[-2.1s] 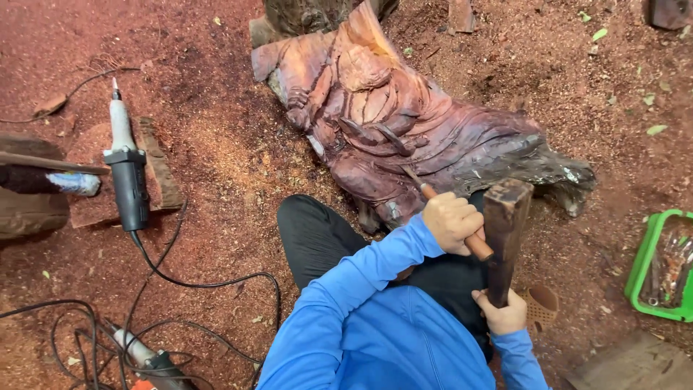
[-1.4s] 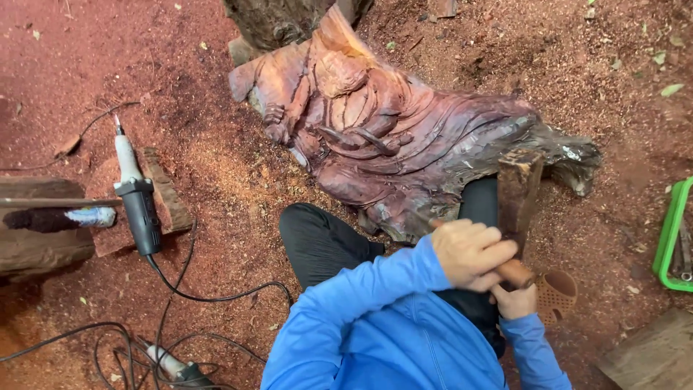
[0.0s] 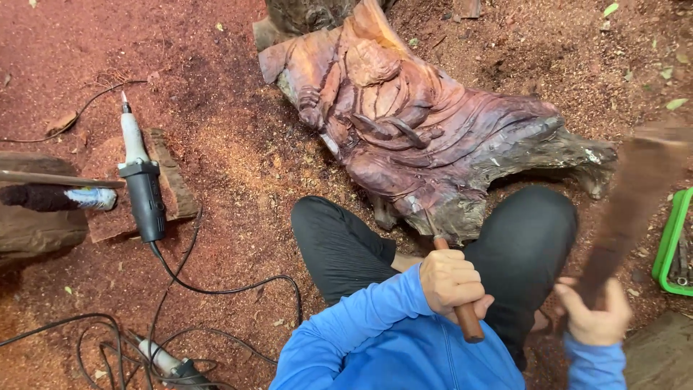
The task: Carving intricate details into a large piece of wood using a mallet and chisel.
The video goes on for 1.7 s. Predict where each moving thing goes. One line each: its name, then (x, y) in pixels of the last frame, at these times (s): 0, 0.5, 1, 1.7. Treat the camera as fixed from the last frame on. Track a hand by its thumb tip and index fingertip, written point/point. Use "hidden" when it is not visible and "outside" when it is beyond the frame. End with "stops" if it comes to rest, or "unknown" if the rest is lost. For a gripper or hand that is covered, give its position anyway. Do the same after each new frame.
wooden-handled chisel: (450, 271) (423, 281) (428, 273) (459, 261)
dark wooden mallet: (617, 227) (668, 342) (636, 292) (573, 234)
left hand: (489, 294)/(471, 297) (453, 309)/(436, 311) (460, 303)/(440, 305) (502, 288)/(477, 294)
right hand: (565, 291)/(581, 286) (661, 323)/(667, 320) (586, 293)/(603, 288) (543, 265)/(547, 262)

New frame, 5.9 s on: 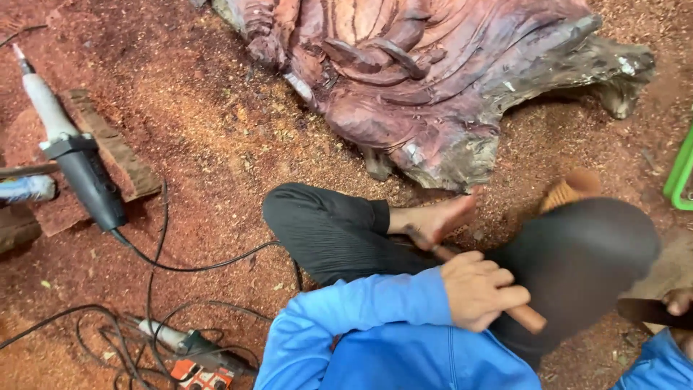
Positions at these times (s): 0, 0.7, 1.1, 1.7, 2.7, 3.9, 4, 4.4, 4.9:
wooden-handled chisel: (472, 276) (468, 221) (455, 198) (454, 200) (447, 187) (453, 192) (452, 191) (458, 202) (446, 205)
dark wooden mallet: (663, 313) (655, 263) (587, 282) (564, 234) (565, 216) (566, 217) (573, 225) (570, 240) (570, 223)
left hand: (502, 303)/(515, 299) (536, 250)/(528, 246) (507, 220)/(507, 217) (501, 231)/(499, 228) (491, 213)/(485, 214) (497, 215)/(489, 221) (497, 215)/(489, 220) (505, 229)/(498, 231) (496, 226)/(488, 233)
right hand: (672, 303)/(678, 307) (589, 249)/(611, 249) (551, 236)/(588, 225) (545, 208)/(573, 207) (564, 189)/(576, 188) (568, 183)/(579, 182) (565, 188)/(580, 190) (562, 208)/(575, 204) (567, 188)/(583, 190)

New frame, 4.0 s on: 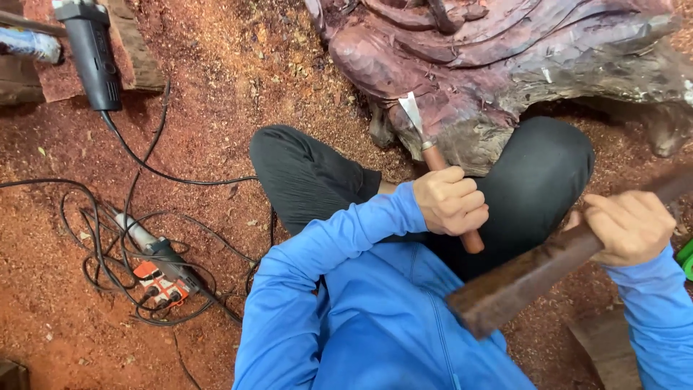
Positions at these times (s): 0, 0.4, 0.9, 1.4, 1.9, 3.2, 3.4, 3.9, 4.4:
wooden-handled chisel: (442, 171) (443, 182) (429, 182) (421, 181) (429, 176) (419, 187) (426, 188) (397, 185) (389, 185)
dark wooden mallet: (570, 249) (560, 264) (567, 246) (566, 245) (566, 253) (548, 273) (540, 283) (525, 267) (503, 281)
left hand: (482, 209)/(471, 211) (485, 225)/(475, 225) (475, 219)/(463, 224) (455, 225)/(444, 224) (465, 223)/(457, 219) (457, 239)/(444, 231) (469, 234)/(455, 230) (425, 235)/(411, 232) (408, 227)/(399, 229)
right hand: (574, 206)/(591, 213) (564, 228)/(580, 228) (578, 207)/(595, 214) (552, 227)/(591, 217) (577, 224)/(592, 227) (552, 242)/(570, 245) (555, 259)/(567, 250) (523, 250)/(537, 245) (521, 287)/(510, 256)

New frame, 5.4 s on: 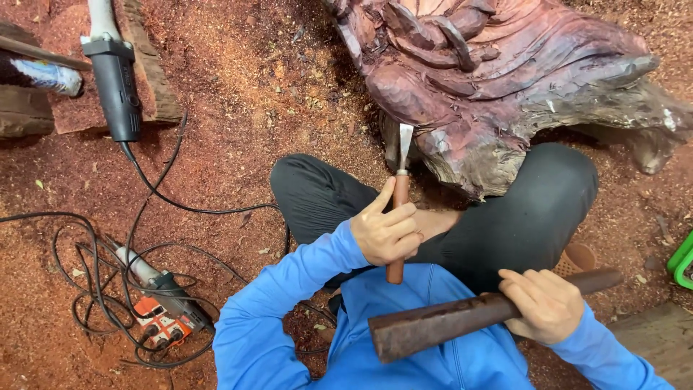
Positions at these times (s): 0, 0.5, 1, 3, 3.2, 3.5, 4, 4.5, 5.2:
wooden-handled chisel: (401, 200) (394, 204) (425, 205) (282, 165) (524, 156) (529, 47) (506, 9) (497, 11) (484, 27)
dark wooden mallet: (493, 309) (472, 311) (475, 307) (668, 205) outside outside outside outside outside
left hand: (422, 240)/(414, 235) (413, 237)/(405, 235) (456, 232)/(449, 232) (288, 152)/(286, 142) (613, 161)/(605, 101) (645, 21)/outside outside outside outside
right hand: (498, 303)/(501, 281) (485, 293)/(477, 282) (498, 311)/(492, 281) (623, 255)/(647, 200) (692, 175)/outside outside outside outside outside

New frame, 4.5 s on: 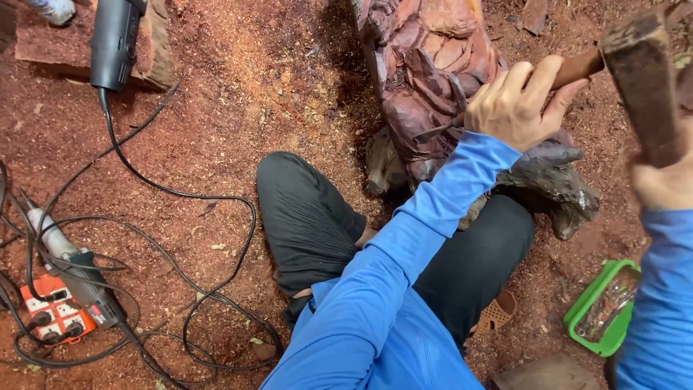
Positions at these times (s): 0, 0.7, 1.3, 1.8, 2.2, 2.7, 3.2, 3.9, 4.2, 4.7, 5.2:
wooden-handled chisel: (509, 100) (507, 107) (509, 108) (515, 152) (519, 123) (510, 123) (504, 137) (503, 139) (502, 150) (494, 148) (495, 145)
dark wooden mallet: (653, 114) (657, 198) (690, 142) outside (676, 189) outside (668, 151) (639, 161) outside (673, 211) (674, 227)
left hand: (578, 77)/(554, 54) (581, 90)/(554, 65) (572, 104)/(546, 81) (591, 152)/(587, 112) (589, 124)/(581, 90) (583, 115)/(568, 85) (573, 137)/(560, 108) (571, 143)/(557, 110) (572, 155)/(565, 123) (559, 152)/(544, 117) (553, 154)/(543, 119)
right hand: (638, 154)/(657, 127) (661, 155)/(674, 135) (656, 172)/(670, 145) (639, 181)/outside (657, 172)/(680, 153) (649, 163)/(674, 154) (650, 192)/(670, 180) (650, 196)/(682, 153) (659, 198)/(691, 184) (677, 178)/outside (691, 200)/(677, 209)

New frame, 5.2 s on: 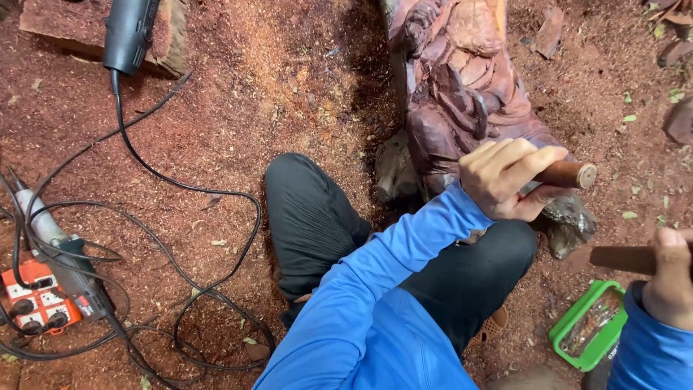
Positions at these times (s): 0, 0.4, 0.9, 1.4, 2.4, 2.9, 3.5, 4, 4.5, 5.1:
wooden-handled chisel: (509, 171) (504, 172) (498, 188) (510, 203) (521, 154) (518, 177) (520, 178) (509, 170) (500, 178) (489, 213)
dark wooden mallet: (652, 259) (684, 239) (656, 230) (676, 246) (686, 206) (682, 200) outside (646, 186) (622, 205) (644, 224)
left hand: (564, 185)/(559, 152) (557, 178)/(551, 151) (550, 204)/(542, 172) (567, 222)/(570, 186) (587, 162)/(575, 131) (577, 190)/(571, 157) (574, 188)/(567, 157) (562, 182)/(558, 154) (552, 197)/(545, 164) (543, 227)/(538, 193)
right hand: (668, 236)/(655, 242) (662, 219)/(673, 206) (640, 231)/(669, 212) (646, 253)/(649, 242) (650, 219)/(675, 150) (647, 229)/(666, 223) (663, 222)/(672, 182) (644, 222)/(674, 203) (638, 236)/(661, 220) (634, 240)/(661, 215)

